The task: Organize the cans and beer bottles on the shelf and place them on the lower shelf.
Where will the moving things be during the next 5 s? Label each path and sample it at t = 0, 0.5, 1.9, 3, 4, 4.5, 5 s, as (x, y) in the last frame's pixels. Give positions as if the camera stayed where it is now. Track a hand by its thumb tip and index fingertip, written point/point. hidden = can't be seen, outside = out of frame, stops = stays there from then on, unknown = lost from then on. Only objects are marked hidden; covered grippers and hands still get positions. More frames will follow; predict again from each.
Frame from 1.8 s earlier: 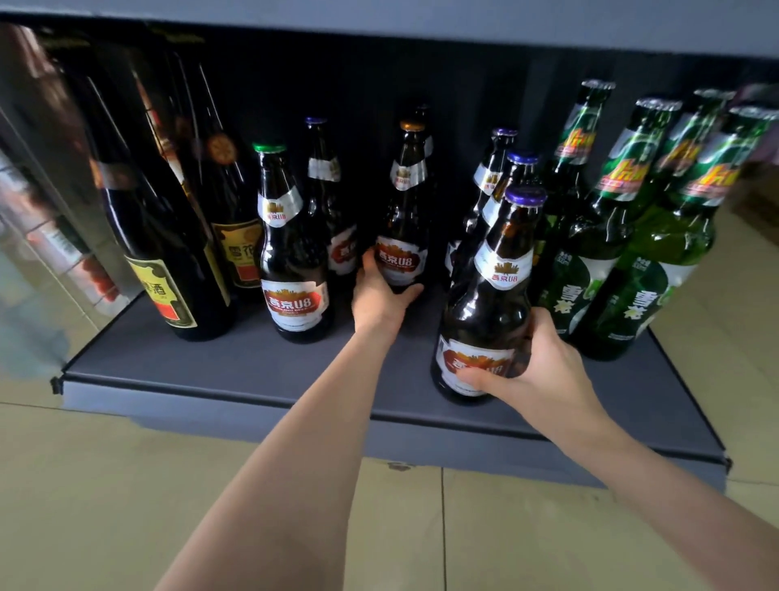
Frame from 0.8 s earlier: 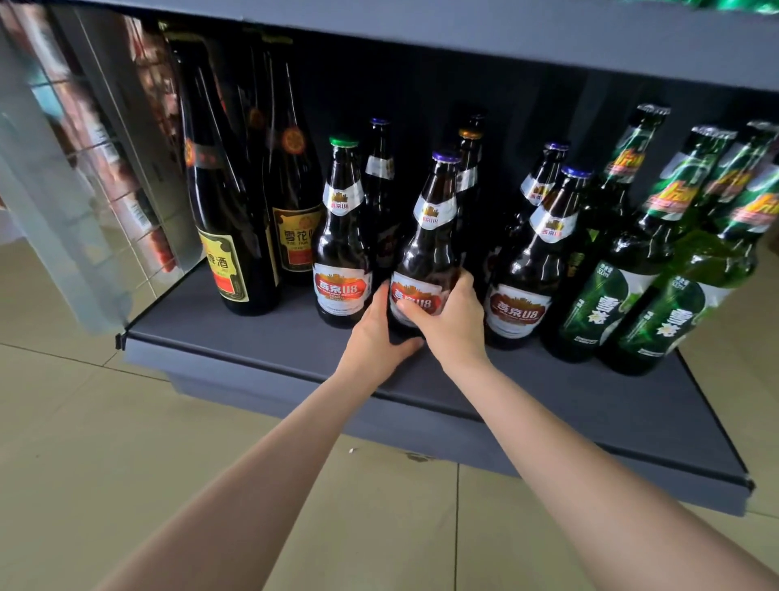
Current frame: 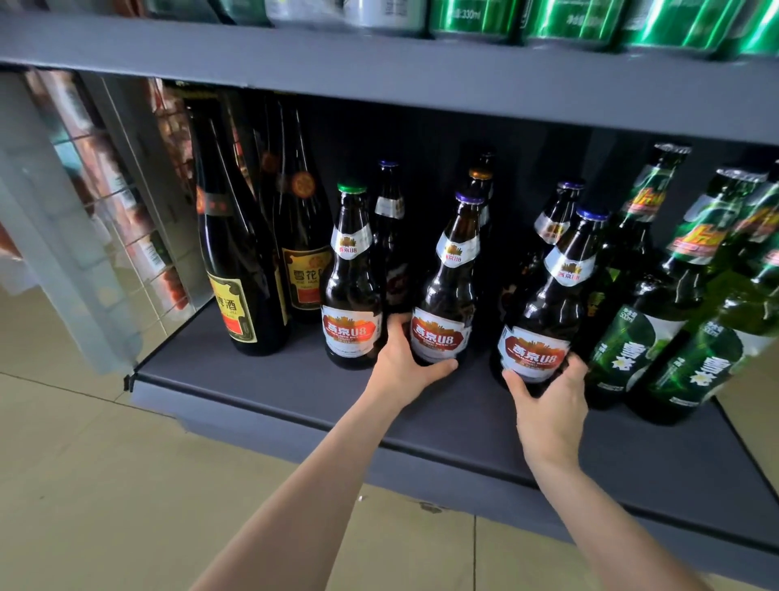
purple-capped brown Yanjing beer bottle: (448, 290) (460, 286) (473, 288) stops
green Snow beer bottle: (657, 299) (657, 299) (654, 297) (639, 290) (633, 289) (640, 295) (640, 295)
green Snow beer bottle: (730, 327) (730, 327) (744, 309) (730, 305) (715, 301) (701, 328) (701, 328)
left hand: (455, 364)/(415, 318) (471, 359)/(437, 313) (633, 408)/(563, 345) (610, 383)/(560, 343) (609, 378)/(561, 342) (418, 383)/(405, 356) (290, 362)/(289, 322)
right hand: (508, 369)/(557, 349) (502, 362)/(551, 340) (638, 407)/(700, 375) (648, 394)/(694, 378) (646, 389)/(687, 373) (501, 411)/(509, 364) (325, 347)/(369, 298)

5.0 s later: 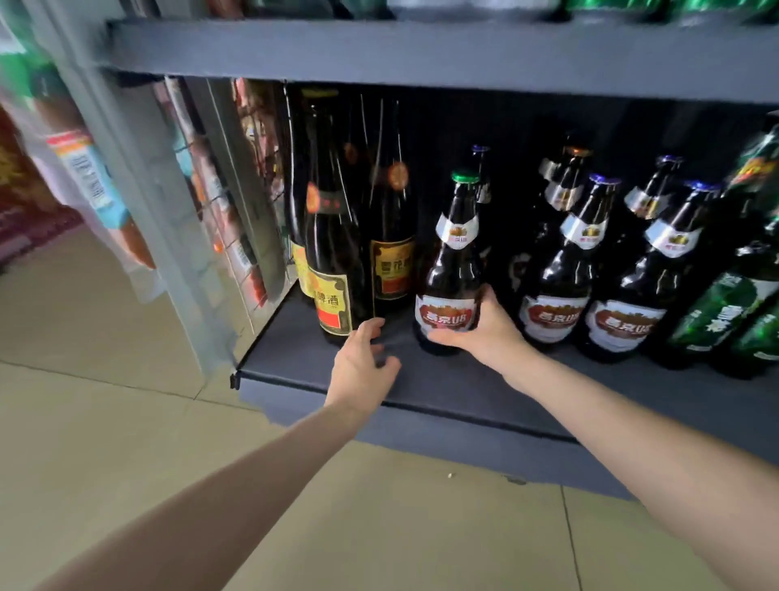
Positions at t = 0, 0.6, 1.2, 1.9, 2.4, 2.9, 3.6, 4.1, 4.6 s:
green-capped brown Yanjing beer bottle: (450, 274) (522, 299) (520, 295) (517, 298) (481, 268) (478, 264) (481, 260) stops
purple-capped brown Yanjing beer bottle: (484, 219) (484, 219) (476, 223) (480, 204) stops
left hand: (389, 350)/(381, 311) (471, 293)/(435, 253) (487, 276)/(451, 241) (460, 303)/(432, 248) (423, 330)/(423, 265) (490, 337)/(444, 280) (487, 324)/(445, 285) (483, 327)/(447, 285) (364, 320)/(322, 301)
right hand: (425, 334)/(456, 284) (478, 359)/(518, 301) (484, 366)/(516, 310) (472, 360)/(514, 310) (444, 318)/(493, 303) (528, 346)/(554, 341) (522, 332)/(566, 332) (527, 336)/(565, 335) (387, 299)/(424, 256)

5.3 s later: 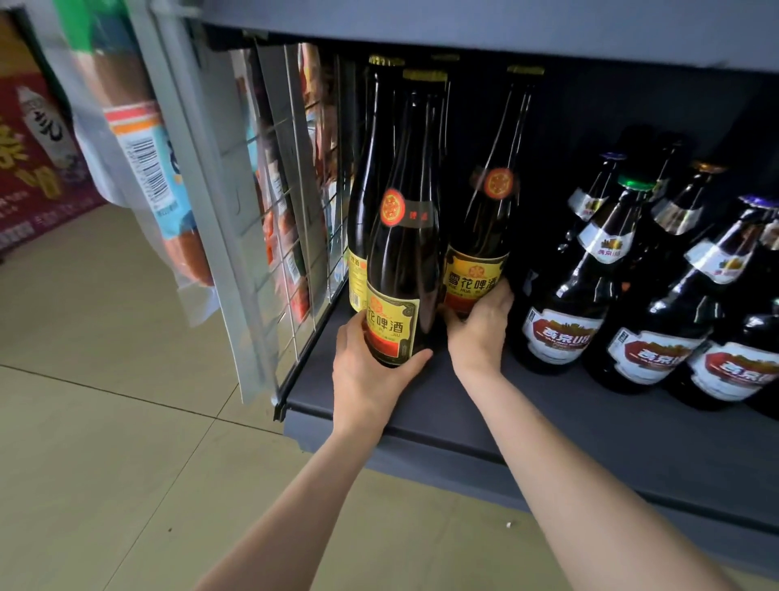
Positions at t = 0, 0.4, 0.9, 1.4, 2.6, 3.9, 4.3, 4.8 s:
tall brown yellow-label beer bottle: (403, 244) (397, 243) (391, 244) (456, 241) (497, 232) (509, 231) stops
tall brown yellow-label beer bottle: (487, 210) (495, 204) (499, 197) stops
tall brown yellow-label beer bottle: (366, 205) (366, 205) (366, 205) (366, 205) (366, 205) (395, 223) (400, 222) (407, 223)
left hand: (428, 350)/(371, 306) (424, 348)/(361, 314) (423, 349)/(359, 308) (475, 353)/(415, 304) (503, 340)/(447, 301) (403, 336)/(354, 297) (420, 329)/(364, 281) (418, 337)/(367, 282)
right hand: (442, 307)/(497, 274) (452, 291)/(515, 265) (454, 330)/(502, 287) (529, 378)/(577, 346) (532, 349)/(580, 333) (455, 347)/(513, 333) stops

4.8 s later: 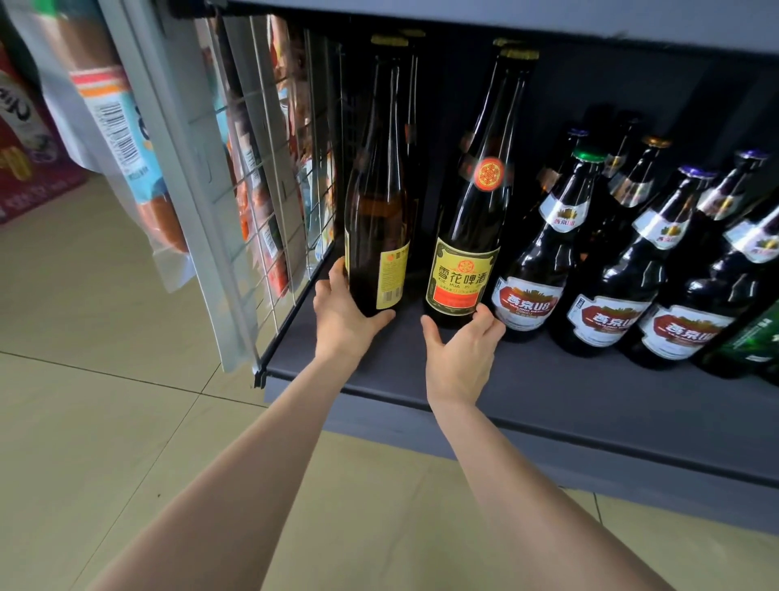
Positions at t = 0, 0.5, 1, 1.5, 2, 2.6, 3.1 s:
left hand: (393, 309)/(344, 258) (403, 310)/(351, 261) (410, 308)/(348, 274) (410, 310)/(356, 266) (408, 301)/(360, 262) (407, 300)/(358, 259) (524, 337)/(481, 305)
right hand: (425, 316)/(479, 304) (428, 313)/(478, 304) (435, 310)/(478, 302) (437, 313)/(478, 303) (439, 310)/(478, 302) (440, 308)/(476, 300) (589, 349)/(628, 342)

